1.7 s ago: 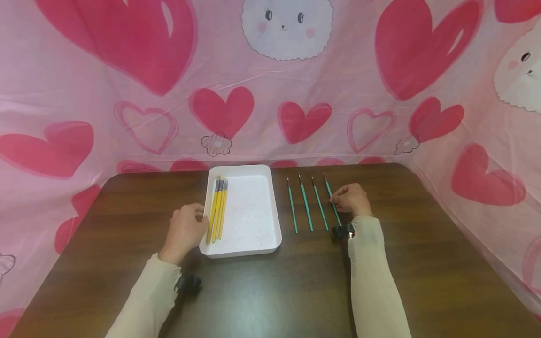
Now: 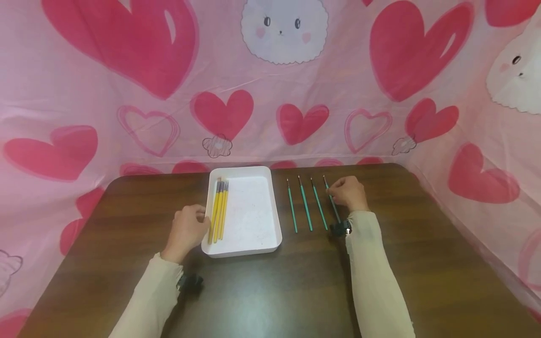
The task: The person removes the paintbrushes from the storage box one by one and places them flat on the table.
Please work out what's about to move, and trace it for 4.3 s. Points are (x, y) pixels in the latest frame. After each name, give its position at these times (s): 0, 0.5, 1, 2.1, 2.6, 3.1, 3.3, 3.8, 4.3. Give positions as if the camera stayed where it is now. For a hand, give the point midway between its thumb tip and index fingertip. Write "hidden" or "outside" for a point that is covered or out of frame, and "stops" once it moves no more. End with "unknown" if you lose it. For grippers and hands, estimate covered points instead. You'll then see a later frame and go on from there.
thin yellow paintbrush: (225, 211) (225, 211) (225, 211) (225, 211) (223, 212) (227, 212) (228, 210) (238, 203) (252, 196)
right hand: (330, 192) (305, 185) (279, 182) (227, 196) (223, 201) (223, 205) (227, 202) (237, 196) (250, 193)

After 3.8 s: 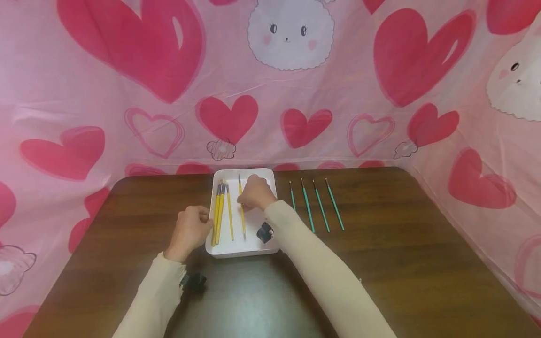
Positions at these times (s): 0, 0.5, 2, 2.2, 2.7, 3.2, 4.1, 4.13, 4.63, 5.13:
thin yellow paintbrush: (242, 206) (257, 199) (301, 195) (305, 194) (319, 194) (328, 193) (342, 193) (343, 193) (347, 195) (347, 199)
right hand: (241, 199) (255, 197) (298, 189) (303, 188) (316, 188) (327, 188) (342, 190) (342, 190) (348, 195) (348, 199)

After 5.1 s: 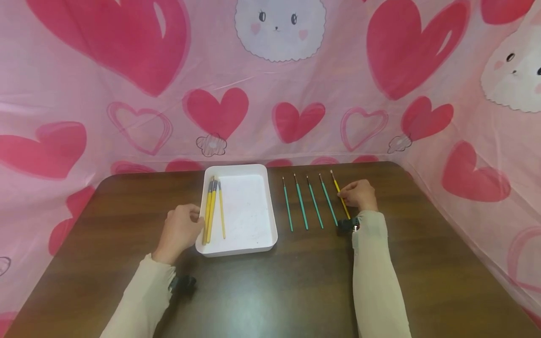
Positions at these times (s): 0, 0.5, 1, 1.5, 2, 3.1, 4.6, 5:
thin yellow paintbrush: (222, 209) (222, 209) (222, 209) (222, 209) (222, 209) (222, 209) (235, 201) (246, 196)
right hand: (342, 195) (342, 196) (337, 193) (308, 187) (283, 185) (222, 199) (233, 199) (244, 195)

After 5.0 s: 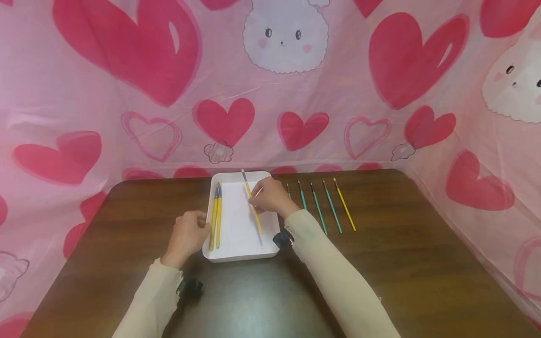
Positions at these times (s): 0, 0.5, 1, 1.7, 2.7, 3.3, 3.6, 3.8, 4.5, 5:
thin yellow paintbrush: (252, 201) (263, 200) (276, 197) (289, 193) (315, 189) (328, 190) (332, 190) (336, 190) (349, 192) (353, 195)
right hand: (250, 201) (261, 199) (272, 195) (285, 189) (313, 184) (326, 185) (331, 186) (335, 186) (349, 188) (355, 193)

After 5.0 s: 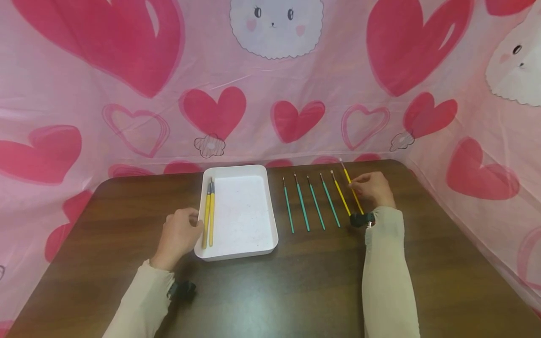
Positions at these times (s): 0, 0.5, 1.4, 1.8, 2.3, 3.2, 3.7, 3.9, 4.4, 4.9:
right hand: (354, 186) (357, 191) (359, 193) (359, 194) (359, 189) (301, 184) (265, 188) (252, 190) (228, 202) (212, 206)

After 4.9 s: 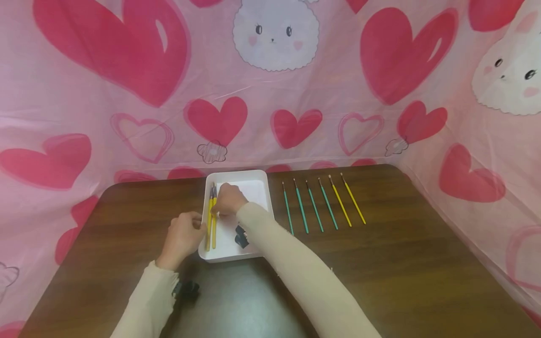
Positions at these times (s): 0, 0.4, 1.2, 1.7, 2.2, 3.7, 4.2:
thick yellow paintbrush: (214, 216) (213, 216) (229, 206) (246, 200) (266, 200) (306, 191) (318, 189)
right hand: (215, 209) (214, 211) (225, 207) (244, 201) (263, 200) (305, 192) (319, 189)

